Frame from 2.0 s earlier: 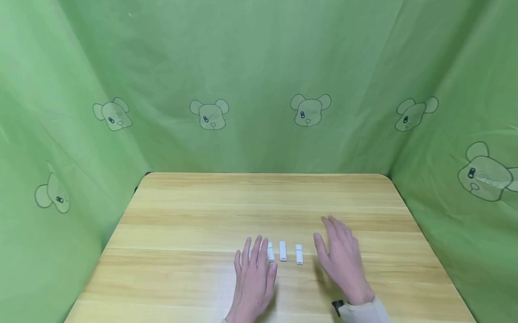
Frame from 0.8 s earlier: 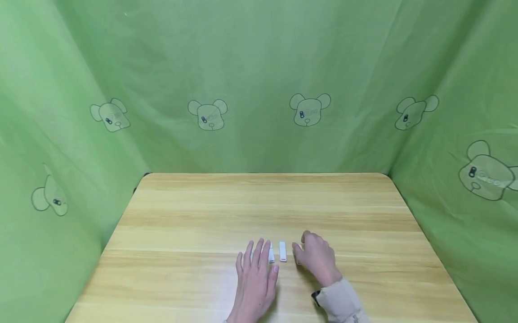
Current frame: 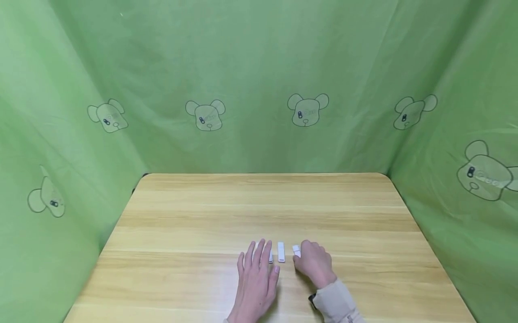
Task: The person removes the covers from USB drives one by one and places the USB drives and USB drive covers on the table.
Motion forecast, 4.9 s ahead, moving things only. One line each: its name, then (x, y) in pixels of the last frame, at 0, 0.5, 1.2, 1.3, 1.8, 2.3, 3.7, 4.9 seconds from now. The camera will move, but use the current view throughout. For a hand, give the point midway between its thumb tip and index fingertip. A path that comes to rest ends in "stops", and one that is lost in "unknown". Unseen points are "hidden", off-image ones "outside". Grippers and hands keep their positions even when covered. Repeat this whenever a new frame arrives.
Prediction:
white USB drive: (298, 254) (301, 246) (300, 232) (299, 231) (288, 236) (281, 239) (280, 247) (300, 253)
small white USB cap: (295, 249) (298, 240) (296, 223) (294, 221) (283, 225) (274, 229) (274, 236) (217, 205)
left hand: (285, 252) (283, 245) (287, 232) (288, 231) (291, 228) (291, 228) (291, 239) (235, 207)
right hand: (311, 257) (314, 251) (311, 232) (310, 231) (299, 235) (292, 239) (290, 253) (311, 260)

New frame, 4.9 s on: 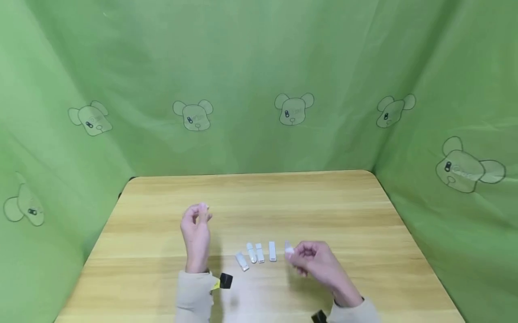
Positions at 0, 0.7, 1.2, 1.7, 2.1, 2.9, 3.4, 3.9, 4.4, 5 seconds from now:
white USB drive: (289, 250) (299, 192) (293, 194) (294, 202) (295, 205) stops
small white USB cap: (206, 206) (239, 211) (247, 216) (249, 220) (254, 220) (253, 218) (260, 211) hidden hidden hidden
left hand: (224, 207) (251, 214) (258, 218) (261, 221) (265, 221) (264, 218) (271, 211) (279, 203) (284, 200) (290, 206)
right hand: (300, 257) (309, 197) (305, 198) (305, 207) stops

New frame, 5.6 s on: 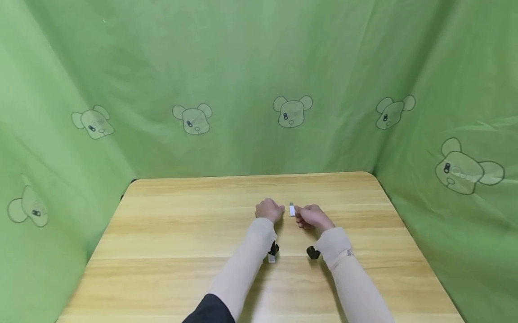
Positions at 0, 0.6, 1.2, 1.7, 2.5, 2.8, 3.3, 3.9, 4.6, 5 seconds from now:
white USB drive: (272, 257) (272, 257) (272, 257) (272, 257) (272, 257) (272, 257) (272, 257) (269, 249) (273, 246) (273, 237)
small white USB cap: (270, 246) (270, 246) (270, 246) (270, 246) (270, 246) (270, 246) (270, 245) (270, 244) (273, 242) (273, 232)
left hand: (294, 210) (294, 209) (293, 207) (285, 198) (274, 239) (276, 249) (277, 257) (273, 258) stops
right hand: (308, 212) (311, 208) (320, 206) (318, 207) (298, 223) (292, 229) (284, 239) (283, 247) (287, 246) (285, 237)

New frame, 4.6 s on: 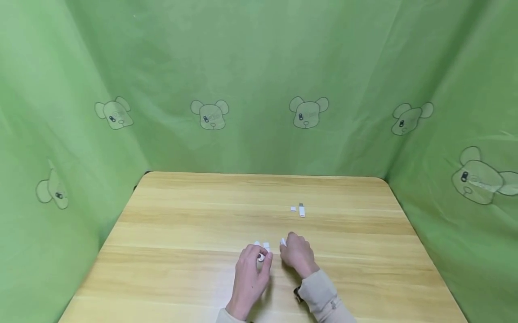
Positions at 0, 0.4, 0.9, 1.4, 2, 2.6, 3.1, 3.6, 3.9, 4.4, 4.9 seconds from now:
white USB drive: (283, 244) (285, 235) (284, 226) (273, 237) (269, 244) (267, 246) (270, 254) (280, 233) (288, 214) (291, 198) (291, 202)
small white USB cap: (283, 240) (284, 231) (281, 220) (269, 229) (264, 235) (262, 237) (212, 220) (238, 231) (242, 238) (240, 242) (246, 242)
left hand: (283, 254) (283, 252) (282, 242) (283, 236) (280, 237) (278, 240) (232, 222) (253, 233) (257, 240) (256, 245) (260, 245)
right hand: (297, 245) (296, 236) (292, 227) (283, 242) (279, 251) (279, 254) (286, 265) (293, 240) (302, 221) (303, 205) (302, 208)

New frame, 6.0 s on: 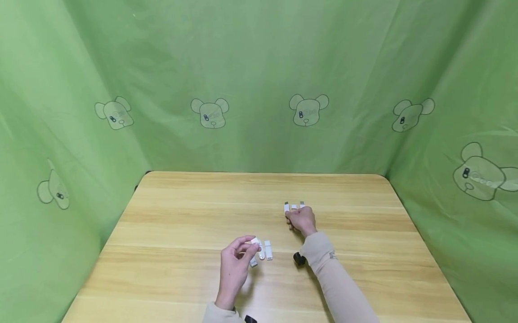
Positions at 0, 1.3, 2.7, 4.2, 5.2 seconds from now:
small white USB cap: (256, 241) (259, 221) (274, 205) (277, 207) (278, 208)
left hand: (270, 240) (274, 221) (289, 205) (287, 201) (271, 229)
right hand: (299, 215) (300, 216) (317, 218) (317, 235) (297, 229)

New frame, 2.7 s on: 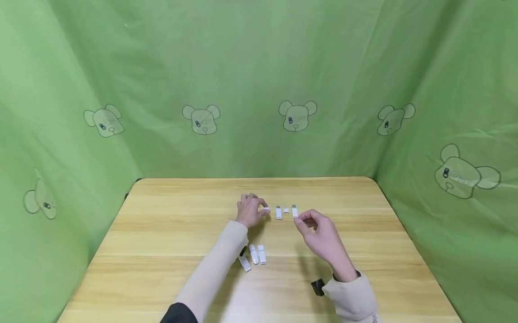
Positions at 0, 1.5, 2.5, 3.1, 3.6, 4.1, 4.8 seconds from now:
left hand: (281, 209) (279, 205) (264, 232) (261, 245) (261, 248) stops
right hand: (308, 219) (308, 236) (289, 231) (276, 241) (277, 248) stops

